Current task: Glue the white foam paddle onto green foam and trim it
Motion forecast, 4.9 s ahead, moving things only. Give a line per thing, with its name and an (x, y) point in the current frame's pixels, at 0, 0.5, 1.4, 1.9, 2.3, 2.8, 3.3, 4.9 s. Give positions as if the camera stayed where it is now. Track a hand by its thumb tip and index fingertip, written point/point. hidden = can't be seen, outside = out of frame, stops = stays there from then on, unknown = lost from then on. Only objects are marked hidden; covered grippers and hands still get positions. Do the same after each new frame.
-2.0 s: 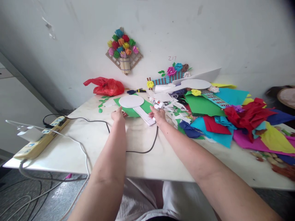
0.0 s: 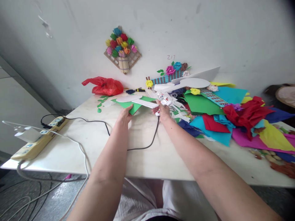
white foam paddle on green foam sheet: (134, 103) (132, 101) (129, 99) (132, 100) (135, 100) (136, 97) (139, 89) (125, 86)
white corded hot glue gun: (163, 101) (165, 100) (146, 109) (144, 108) (142, 108) (142, 108) hidden hidden
left hand: (133, 106)/(131, 103) (131, 104)/(129, 102) (124, 102)/(125, 99) (131, 103)/(129, 101) (132, 103)/(131, 101) (131, 100)/(129, 99) (139, 105)/(138, 105) (131, 101)/(128, 102)
right hand: (157, 100)/(157, 102) (160, 100)/(159, 103) (150, 113)/(149, 107) unknown

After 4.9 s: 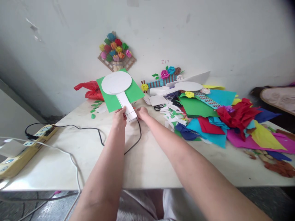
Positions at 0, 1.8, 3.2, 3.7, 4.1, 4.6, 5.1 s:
white foam paddle on green foam sheet: (120, 91) (125, 95) (128, 94) (133, 90) stops
black-handled scissors: (159, 107) (160, 105) (148, 118) stops
left hand: (126, 106)/(124, 107) (130, 109)/(128, 110) (132, 108)/(130, 108) (136, 109)/(135, 110) (137, 109)/(135, 110) stops
right hand: (134, 112)/(135, 114) (158, 107)/(159, 107) (142, 113)/(146, 121) (142, 112)/(145, 121) stops

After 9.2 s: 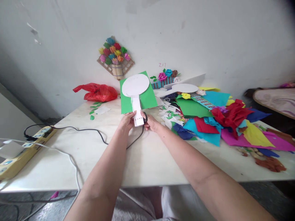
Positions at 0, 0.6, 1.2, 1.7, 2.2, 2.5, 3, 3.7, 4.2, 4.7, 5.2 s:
white foam paddle on green foam sheet: (137, 93) (137, 91) (138, 93) (130, 93) (117, 92) (122, 93) (143, 103) (142, 107) stops
black-handled scissors: (145, 117) (146, 116) (145, 116) (140, 117) (148, 109) (151, 108) (154, 106) (145, 110) (145, 111) (145, 111) (141, 112)
left hand: (137, 112)/(135, 112) (137, 112)/(134, 113) (136, 112)/(133, 113) (132, 110)/(130, 111) (122, 110)/(119, 111) (123, 111)/(120, 112) (131, 116)/(128, 118) (126, 108)/(127, 108) (135, 111)/(134, 110) (134, 111)/(134, 112) (129, 108)/(130, 110)
right hand: (140, 110)/(141, 120) (141, 109)/(142, 120) (141, 110)/(141, 121) (136, 113)/(139, 123) (144, 110)/(148, 116) (148, 111)/(153, 115) (150, 109)/(156, 111) (145, 117)/(151, 112) (147, 117)/(152, 111) (146, 118)/(150, 112) (144, 118)/(148, 113)

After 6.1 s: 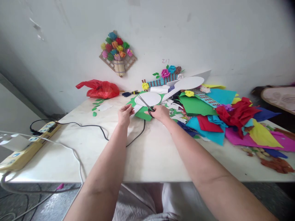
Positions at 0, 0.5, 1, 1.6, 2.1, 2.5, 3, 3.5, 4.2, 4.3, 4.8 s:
black-handled scissors: (148, 107) (147, 110) (145, 112) (144, 113) (144, 114) (144, 113) (144, 113) (144, 114) (146, 111) (146, 111) (149, 107)
left hand: (133, 105)/(132, 106) (135, 103)/(134, 103) (139, 104)/(139, 104) (138, 104)/(139, 107) (137, 105)/(138, 108) (137, 104)/(138, 106) (138, 103)/(139, 106) (138, 104)/(138, 107) (131, 103)/(133, 104) stops
right hand: (145, 111)/(153, 113) (146, 108)/(148, 119) (145, 111)/(147, 121) (143, 114)/(146, 122) (143, 114)/(145, 122) (143, 112)/(145, 122) (144, 113)/(145, 122) (142, 114)/(145, 122) (146, 109)/(147, 121) (146, 108)/(147, 121) (147, 107)/(149, 115)

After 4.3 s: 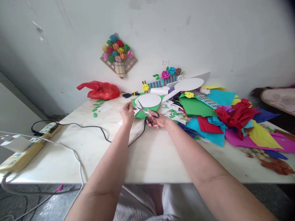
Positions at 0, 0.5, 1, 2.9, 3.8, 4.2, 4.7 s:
left hand: (132, 102)/(134, 103) (133, 106)/(135, 105) (134, 104)/(135, 107) (129, 103)/(129, 109) unknown
right hand: (146, 109)/(148, 122) (147, 108)/(149, 116) (147, 114)/(153, 112) (151, 114)/(156, 110) stops

